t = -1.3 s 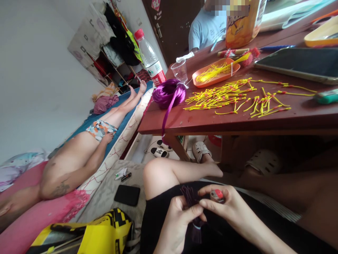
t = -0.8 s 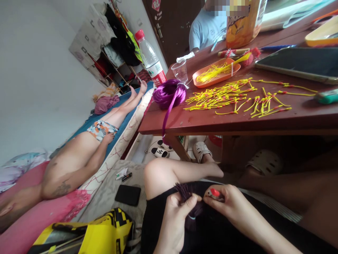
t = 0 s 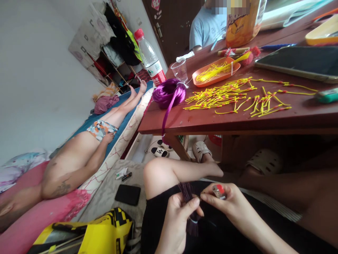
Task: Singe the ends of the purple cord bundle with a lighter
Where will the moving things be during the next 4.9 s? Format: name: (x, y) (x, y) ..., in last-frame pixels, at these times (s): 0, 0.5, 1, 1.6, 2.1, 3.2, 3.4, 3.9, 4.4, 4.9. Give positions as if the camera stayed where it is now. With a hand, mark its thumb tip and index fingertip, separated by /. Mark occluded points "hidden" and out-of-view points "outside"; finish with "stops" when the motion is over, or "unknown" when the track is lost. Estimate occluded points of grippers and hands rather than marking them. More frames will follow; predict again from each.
lighter with red button: (219, 191) (213, 195) (210, 196) (218, 194) (217, 194) (219, 189) (220, 190) (219, 189) (213, 193) (211, 194)
left hand: (199, 197)/(201, 207) (199, 197)/(201, 217) (201, 198)/(202, 217) (201, 198)/(203, 208) (205, 201)/(208, 209) (197, 195)/(199, 200) (197, 194)/(199, 201) (192, 192)/(195, 202) (192, 193)/(196, 204) (193, 193)/(197, 205)
right hand: (200, 194)/(205, 205) (208, 182)/(222, 205) (207, 184)/(221, 206) (198, 197)/(199, 202) (199, 197)/(200, 198) (201, 193)/(201, 196) (200, 193)/(201, 199) (202, 191)/(206, 199) (209, 181)/(218, 202) (208, 183)/(218, 204)

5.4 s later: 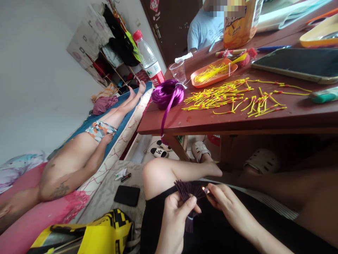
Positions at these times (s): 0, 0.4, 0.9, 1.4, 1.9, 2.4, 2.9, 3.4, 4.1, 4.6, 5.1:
dark purple cord bundle: (188, 200) (188, 200) (189, 200) (189, 200) (187, 197) (184, 199) (190, 199) (192, 201) (189, 203) (189, 204) (181, 199)
lighter with red button: (210, 193) (210, 193) (211, 193) (213, 192) (211, 194) (214, 183) (215, 190) (214, 187) (214, 194) (220, 185) (205, 225)
left hand: (196, 195)/(198, 206) (196, 196)/(199, 208) (199, 197)/(201, 209) (198, 198)/(200, 209) (193, 197)/(195, 195) (194, 194)/(196, 202) (202, 195)/(205, 198) (203, 198)/(205, 195) (200, 198)/(200, 193) (197, 197)/(198, 198) (190, 195)/(192, 186)
right hand: (208, 182)/(218, 203) (207, 182)/(219, 202) (208, 181)/(219, 201) (209, 181)/(219, 199) (207, 181)/(219, 200) (211, 179)/(209, 193) (195, 196)/(196, 197) (200, 193)/(200, 190) (200, 192)/(199, 197) (206, 186)/(207, 189) (205, 218)/(192, 189)

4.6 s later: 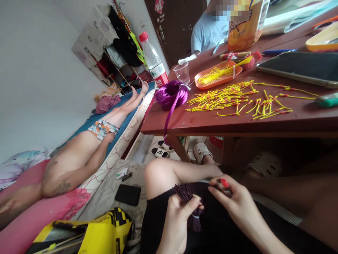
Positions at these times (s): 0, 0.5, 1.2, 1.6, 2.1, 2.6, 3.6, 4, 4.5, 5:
dark purple cord bundle: (191, 204) (184, 198) (181, 199) (182, 200) (184, 204) (179, 200) (192, 201) (193, 202) (192, 200) (188, 199)
lighter with red button: (222, 186) (207, 225) (198, 217) (200, 211) (205, 200) (201, 214) (219, 192) (220, 192) (220, 192) (214, 183)
left hand: (199, 197)/(201, 198) (193, 195)/(194, 186) (190, 193)/(192, 188) (187, 191)/(180, 180) (186, 192)/(190, 192) (184, 189)/(188, 191) (204, 198)/(207, 205) (203, 195)/(207, 207) (199, 194)/(202, 206) (195, 194)/(198, 209)
right hand: (209, 187)/(210, 189) (207, 218)/(195, 189) (204, 225)/(192, 179) (196, 220)/(189, 186) (193, 201)/(192, 190) (198, 213)/(191, 197) (199, 194)/(202, 201) (199, 192)/(201, 199) (200, 192)/(201, 199) (213, 184)/(206, 186)

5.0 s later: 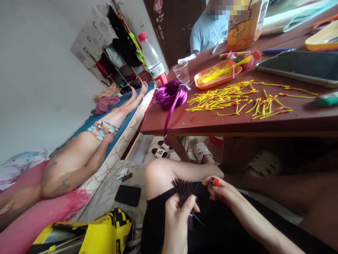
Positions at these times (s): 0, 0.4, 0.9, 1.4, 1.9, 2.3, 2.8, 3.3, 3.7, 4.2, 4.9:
lighter with red button: (214, 183) (215, 192) (214, 193) (215, 193) (215, 192) (215, 193) (214, 193) (214, 192) (219, 193) (216, 190) (223, 192)
left hand: (195, 194)/(198, 210) (198, 194)/(201, 212) (198, 194)/(202, 212) (200, 196)/(202, 214) (202, 197)/(203, 217) (203, 199)/(204, 219) (202, 200)/(204, 221) (203, 199)/(205, 220) (201, 197)/(205, 204) (193, 193)/(195, 195) (200, 193)/(202, 207)
right hand: (213, 184)/(207, 187) (211, 180)/(222, 202) (211, 182)/(222, 204) (211, 182)/(222, 204) (212, 181)/(222, 202) (212, 181)/(221, 201) (210, 182)/(220, 201) (213, 181)/(221, 201) (200, 197)/(200, 199) (202, 190)/(203, 195) (201, 192)/(203, 196)

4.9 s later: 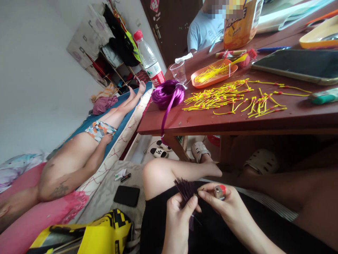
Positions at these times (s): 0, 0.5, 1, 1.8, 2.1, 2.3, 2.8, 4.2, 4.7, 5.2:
lighter with red button: (220, 192) (214, 191) (211, 193) (214, 191) (216, 191) (217, 191) (218, 191) (214, 190) (211, 192) (210, 191)
right hand: (198, 192)/(200, 196) (210, 180)/(219, 202) (208, 181)/(219, 204) (197, 194)/(198, 191) (195, 192)/(200, 200) (196, 192)/(200, 202) (196, 192)/(200, 199) (213, 178)/(216, 202) (207, 182)/(217, 205) (207, 181)/(217, 203)

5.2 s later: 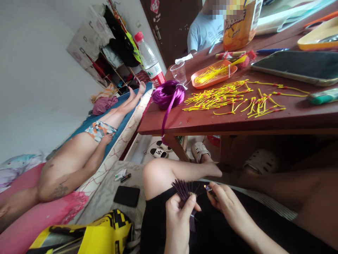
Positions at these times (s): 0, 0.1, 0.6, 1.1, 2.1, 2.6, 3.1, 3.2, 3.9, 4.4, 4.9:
dark purple cord bundle: (187, 199) (188, 200) (189, 200) (191, 201) (191, 202) (186, 210) (191, 207) (190, 208) (189, 204) (184, 204) (192, 204)
lighter with red button: (211, 190) (210, 191) (211, 190) (212, 189) (215, 190) (216, 195) (216, 200) (217, 200) (214, 195) stops
left hand: (196, 192)/(199, 205) (197, 193)/(200, 206) (198, 195)/(200, 203) (200, 198)/(202, 215) (200, 201)/(202, 212) (199, 203)/(207, 203) unknown
right hand: (208, 180)/(218, 202) (208, 181)/(218, 202) (208, 180)/(218, 202) (209, 179)/(218, 201) (208, 181)/(206, 197) unknown

